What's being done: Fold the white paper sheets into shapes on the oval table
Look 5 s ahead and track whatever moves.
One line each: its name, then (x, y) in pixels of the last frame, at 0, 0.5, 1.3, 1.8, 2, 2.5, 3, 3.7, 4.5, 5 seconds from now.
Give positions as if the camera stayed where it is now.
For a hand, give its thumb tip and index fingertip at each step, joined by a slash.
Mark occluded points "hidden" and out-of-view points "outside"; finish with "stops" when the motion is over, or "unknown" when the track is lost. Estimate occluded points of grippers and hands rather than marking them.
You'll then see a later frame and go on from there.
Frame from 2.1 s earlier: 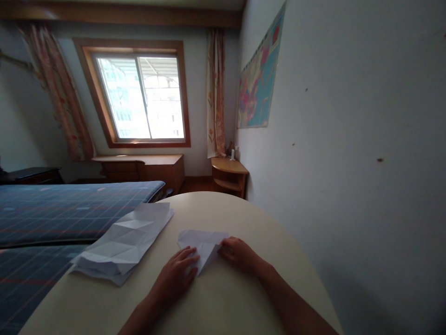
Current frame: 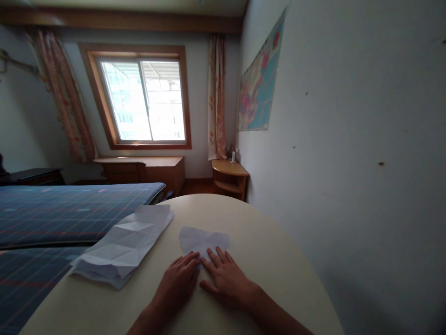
small folded white paper: (203, 244) (204, 245) (203, 250) (205, 267) (207, 267) (207, 266) (206, 262) (207, 261) (203, 252) (206, 252)
left hand: (196, 269)/(204, 261) (196, 268)/(203, 262) (193, 264)/(199, 260) (198, 274)/(201, 267) (196, 277)/(204, 266) (199, 272)/(207, 270) (194, 268)/(197, 274) (189, 261)/(196, 250) (203, 278)/(207, 257) (203, 273)/(203, 253)
right hand: (202, 282)/(201, 256) (202, 290)/(201, 262) (221, 268)/(219, 260) (227, 261)/(213, 257) (227, 270)/(213, 261) (227, 272)/(214, 263) (225, 263)/(218, 262) (223, 249)/(217, 245) (202, 263)/(199, 246) (211, 260)/(216, 243)

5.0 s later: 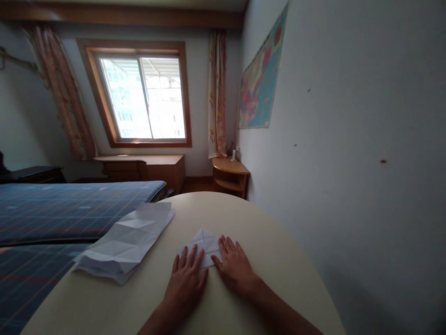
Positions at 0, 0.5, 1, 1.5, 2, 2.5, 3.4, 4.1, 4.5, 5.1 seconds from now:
small folded white paper: (207, 249) (206, 250) (206, 250) (207, 250) (208, 250) (209, 252) (204, 252) (205, 261) (210, 263) (209, 269)
left hand: (205, 270)/(204, 250) (203, 269)/(200, 250) (200, 269)/(201, 250) (200, 269)/(201, 251) (200, 269)/(200, 249) (200, 264)/(197, 243) (185, 256)/(190, 256) (194, 272)/(203, 263) (203, 274)/(208, 258) (208, 284)/(212, 270)
right hand: (212, 257)/(217, 240) (211, 263)/(210, 247) (216, 262)/(212, 243) (220, 264)/(215, 249) (227, 244)/(229, 230) (225, 244)/(224, 245) (227, 251)/(222, 253) (226, 273)/(213, 267) (221, 256)/(215, 246) (228, 255)/(218, 249)

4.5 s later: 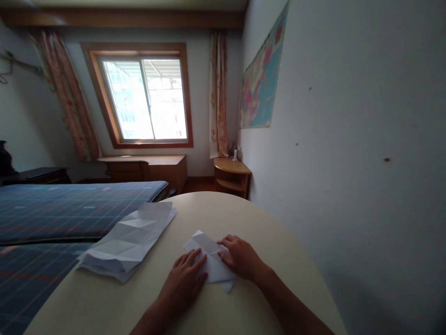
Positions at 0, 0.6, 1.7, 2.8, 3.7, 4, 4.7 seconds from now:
small folded white paper: (211, 262) (209, 268) (208, 250) (204, 245) (204, 245) (202, 244) (205, 246)
left hand: (203, 274)/(208, 257) (208, 284)/(213, 270) (200, 263)/(206, 261) (211, 273)/(209, 250) (201, 270)/(194, 251) (201, 270)/(196, 250) (203, 268)/(198, 248)

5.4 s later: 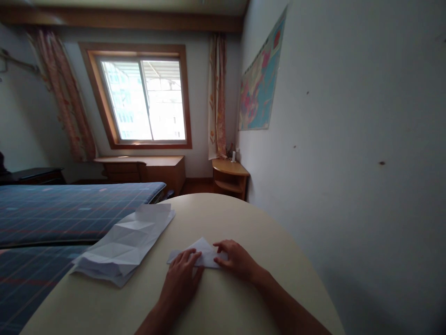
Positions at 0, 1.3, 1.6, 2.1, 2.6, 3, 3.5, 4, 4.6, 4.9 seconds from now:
small folded white paper: (204, 254) (203, 256) (203, 253) (207, 252) (200, 250) (201, 249) (205, 245) (204, 244) (210, 248) (207, 256)
left hand: (199, 267)/(202, 253) (193, 256)/(197, 255) (194, 258)/(200, 253) (201, 266)/(207, 265) (193, 265)/(203, 260) (203, 267)/(201, 253) (209, 277)/(213, 263) (208, 275)/(210, 271) (204, 273)/(205, 264) (196, 266)/(194, 256)
right hand: (217, 260)/(213, 246) (218, 271)/(211, 257) (221, 267)/(213, 258) (227, 255)/(218, 239) (222, 268)/(212, 259) (218, 273)/(205, 273) (215, 280)/(206, 263) (216, 275)/(206, 259) (214, 282)/(204, 262) (211, 294)/(200, 269)

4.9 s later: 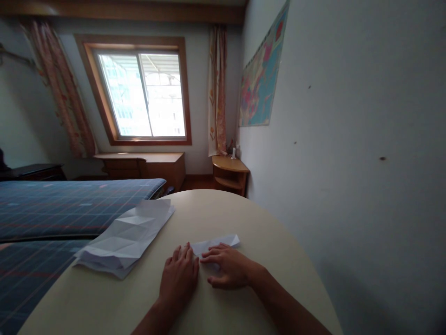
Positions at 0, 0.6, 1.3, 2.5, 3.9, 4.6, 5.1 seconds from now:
small folded white paper: (206, 249) (200, 258) (194, 254) (198, 255) (198, 256) (193, 236) (194, 235)
left hand: (195, 260)/(194, 250) (191, 248)/(182, 239) (186, 248)/(178, 239) (196, 255)/(190, 242) (194, 253)/(189, 235) (194, 241)/(183, 234) (193, 241)/(191, 242)
right hand: (210, 286)/(199, 262) (219, 279)/(207, 254) (220, 261)/(209, 255) (212, 259)/(215, 253) (209, 270)/(212, 265) (208, 255)/(204, 238) (205, 267)/(194, 251)

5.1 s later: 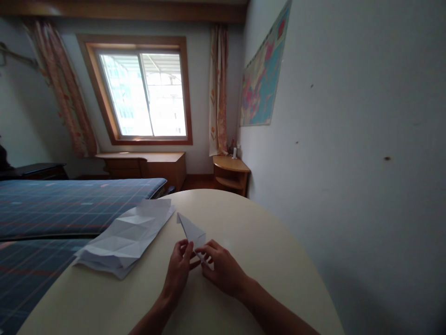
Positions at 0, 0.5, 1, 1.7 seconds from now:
small folded white paper: (194, 235) (203, 242) (203, 246) (207, 245)
left hand: (193, 241)/(191, 242) (200, 247)/(201, 242) (200, 248)/(202, 239) (204, 253)/(199, 235)
right hand: (205, 268)/(194, 251) (203, 258)/(204, 232) (206, 253)/(206, 230) (223, 228)/(221, 227)

